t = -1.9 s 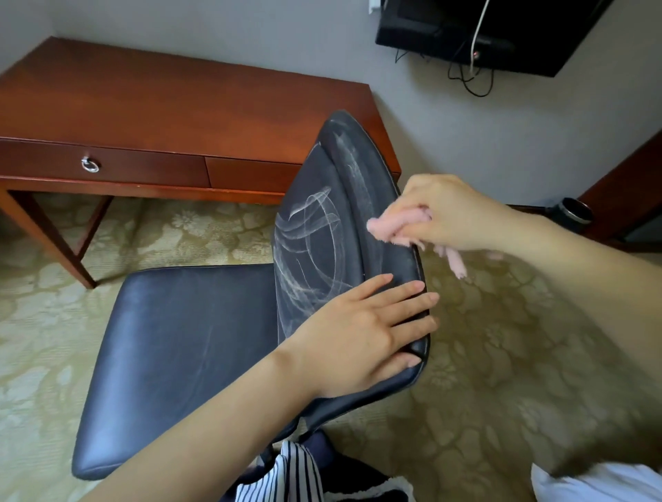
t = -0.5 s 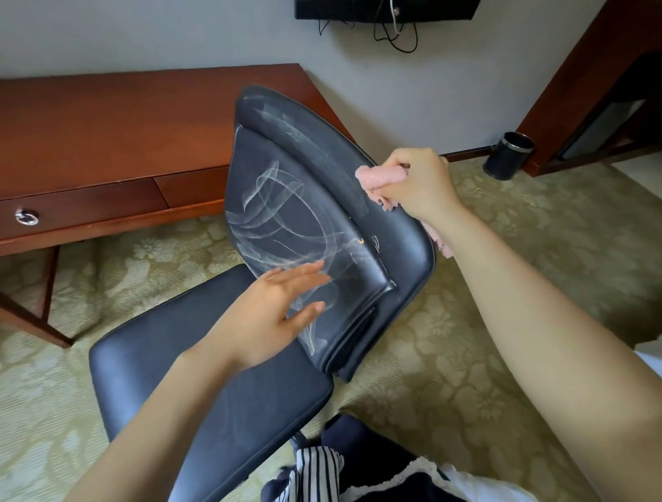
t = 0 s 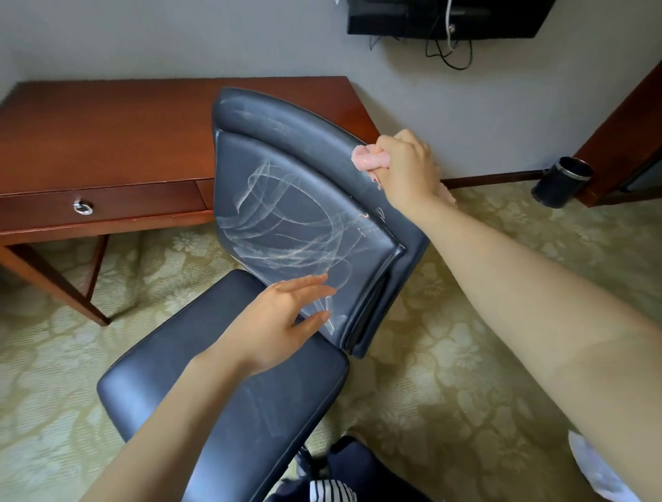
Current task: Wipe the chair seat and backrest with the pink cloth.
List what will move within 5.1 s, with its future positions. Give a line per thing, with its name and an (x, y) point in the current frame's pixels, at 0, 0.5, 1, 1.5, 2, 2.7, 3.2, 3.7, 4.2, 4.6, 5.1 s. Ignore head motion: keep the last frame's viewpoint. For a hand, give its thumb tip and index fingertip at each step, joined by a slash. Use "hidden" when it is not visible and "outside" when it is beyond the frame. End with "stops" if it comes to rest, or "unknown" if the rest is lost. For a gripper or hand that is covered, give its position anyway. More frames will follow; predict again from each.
pink cloth: (370, 159) (313, 119) (278, 98) (203, 160) (126, 164) (162, 155) (75, 148) (185, 124) (52, 150) (177, 127) (199, 150)
black leather swivel chair: (290, 259) (276, 228) (215, 221) (134, 217) (148, 224) (128, 213) (117, 212) (127, 195) (120, 194) (113, 198) (120, 205)
left hand: (327, 307)/(337, 280) (280, 214)/(284, 194) (140, 213)/(139, 194) outside outside outside/(10, 115) outside/(18, 112) outside/(25, 112) outside/(19, 111) outside/(18, 112) (32, 123)/(16, 115)
right hand: (390, 161)/(378, 159) (332, 118)/(324, 117) (254, 128)/(244, 105) (213, 139)/(213, 144) (144, 150)/(145, 153) (169, 138)/(171, 140) (80, 126)/(82, 122) (190, 116)/(198, 111) (75, 141)/(65, 141) (185, 111)/(194, 113) (195, 159)/(201, 155)

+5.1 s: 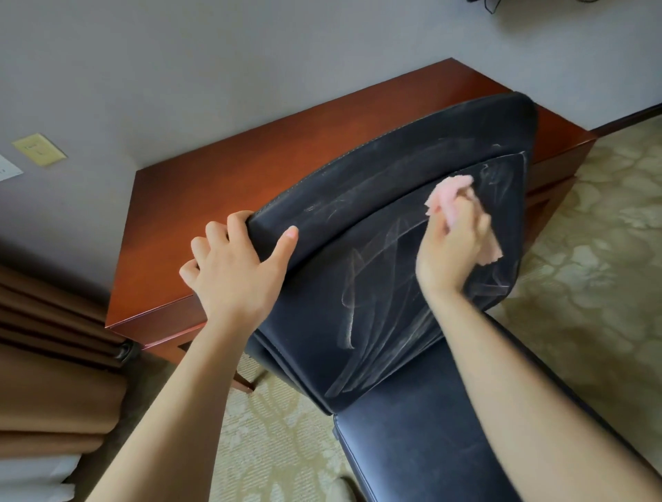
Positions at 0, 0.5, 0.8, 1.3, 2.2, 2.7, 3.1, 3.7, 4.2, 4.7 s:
pink cloth: (451, 197) (356, 278) (389, 259) (494, 185) (425, 232) (495, 207) (472, 194) (458, 198) (495, 185) (329, 300)
black leather swivel chair: (403, 305) (437, 293) (461, 273) (424, 277) (429, 303) (428, 286) (424, 284) (426, 285) (419, 282) (423, 279)
left hand: (283, 224)/(246, 216) (394, 183)/(338, 167) (402, 178)/(342, 165) (403, 179)/(345, 164) (402, 177)/(344, 165) (401, 178)/(343, 168) stops
right hand: (452, 211)/(448, 203) (372, 280)/(368, 286) (415, 252)/(402, 268) (510, 183)/(517, 170) (437, 220)/(441, 225) (510, 196)/(509, 196) (497, 169)/(501, 169) (479, 161)/(482, 166) (533, 153)/(532, 156) (347, 283)/(352, 297)

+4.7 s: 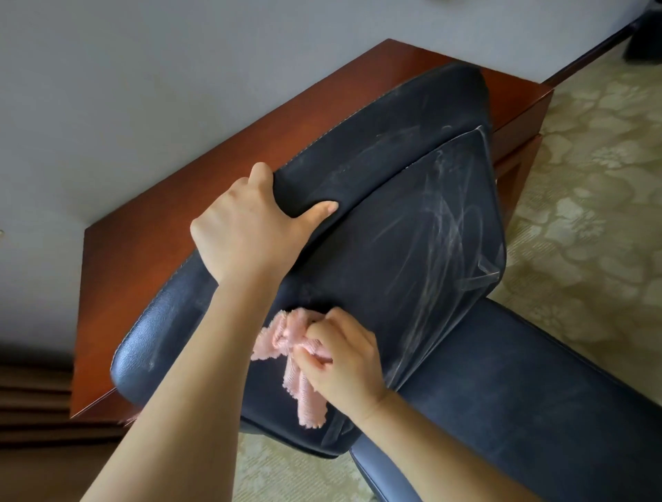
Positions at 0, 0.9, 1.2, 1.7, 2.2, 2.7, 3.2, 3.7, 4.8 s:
pink cloth: (294, 350) (321, 296) (285, 367) (406, 261) (375, 303) (333, 354) (445, 251) (357, 327) (487, 231)
black leather swivel chair: (393, 305) (398, 293) (389, 305) (374, 306) (367, 296) (389, 295) (383, 297) (401, 275) (394, 291)
right hand: (311, 324)/(320, 340) (334, 288)/(324, 280) (305, 348)/(297, 350) (420, 251)/(416, 251) (390, 289)/(389, 289) (330, 345)/(337, 358) (473, 237)/(470, 233) (368, 314)/(371, 315) (505, 228)/(505, 220)

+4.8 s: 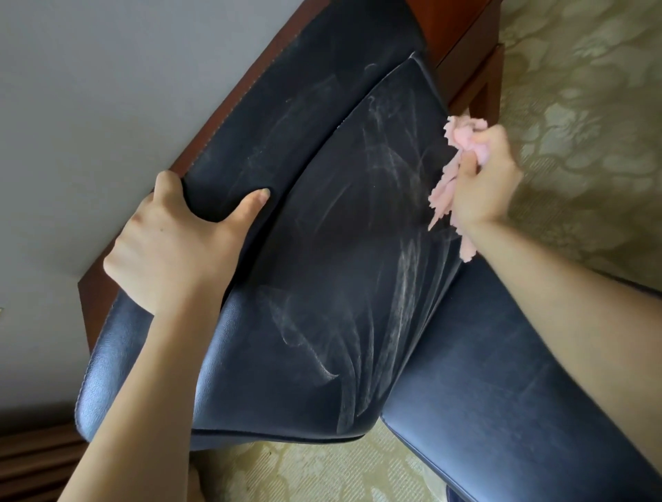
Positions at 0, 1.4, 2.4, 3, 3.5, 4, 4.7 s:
pink cloth: (455, 171) (445, 188) (337, 341) (448, 217) (344, 376) hidden hidden
left hand: (259, 184)/(182, 213) (262, 181)/(188, 201) (264, 181)/(188, 198) (262, 179)/(185, 201) (265, 182)/(194, 197) unknown
right hand: (472, 161)/(471, 152) (463, 181)/(457, 176) (356, 298)/(348, 309) (457, 217)/(459, 214) (355, 361)/(363, 366) unknown

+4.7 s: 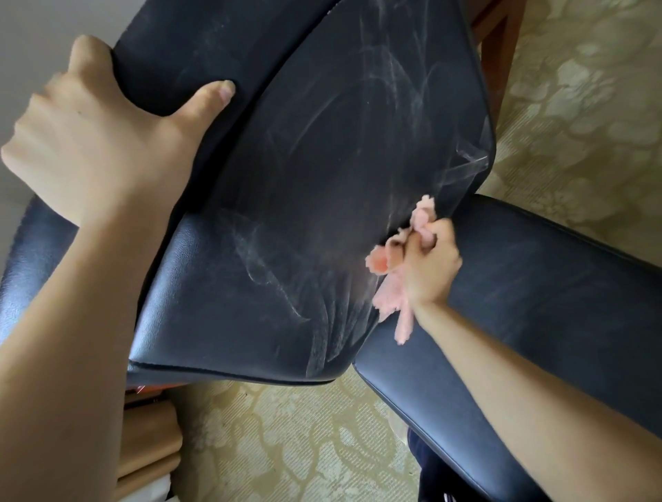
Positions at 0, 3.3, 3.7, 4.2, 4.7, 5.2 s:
pink cloth: hidden (319, 339) (287, 286) (339, 308) (309, 320) (315, 317)

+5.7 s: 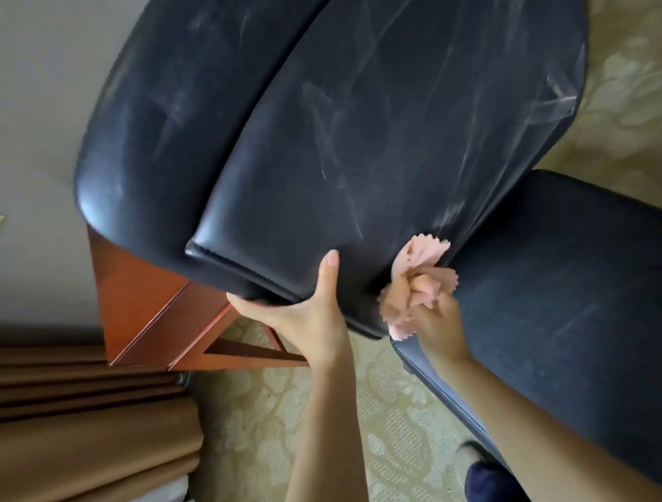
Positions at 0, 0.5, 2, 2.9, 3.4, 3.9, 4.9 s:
pink cloth: (417, 282) (370, 264) (438, 282) (385, 305) (464, 213) (442, 217) (489, 187)
left hand: (331, 257)/(235, 274) (331, 251)/(253, 265) (336, 256)/(246, 263) (333, 256)/(256, 264) (335, 255)/(249, 261) stops
right hand: (396, 298)/(399, 309) (358, 286)/(357, 285) (429, 278)/(426, 277) (372, 325)/(362, 319) (475, 207)/(471, 207) (428, 236)/(433, 230) (478, 195)/(485, 191)

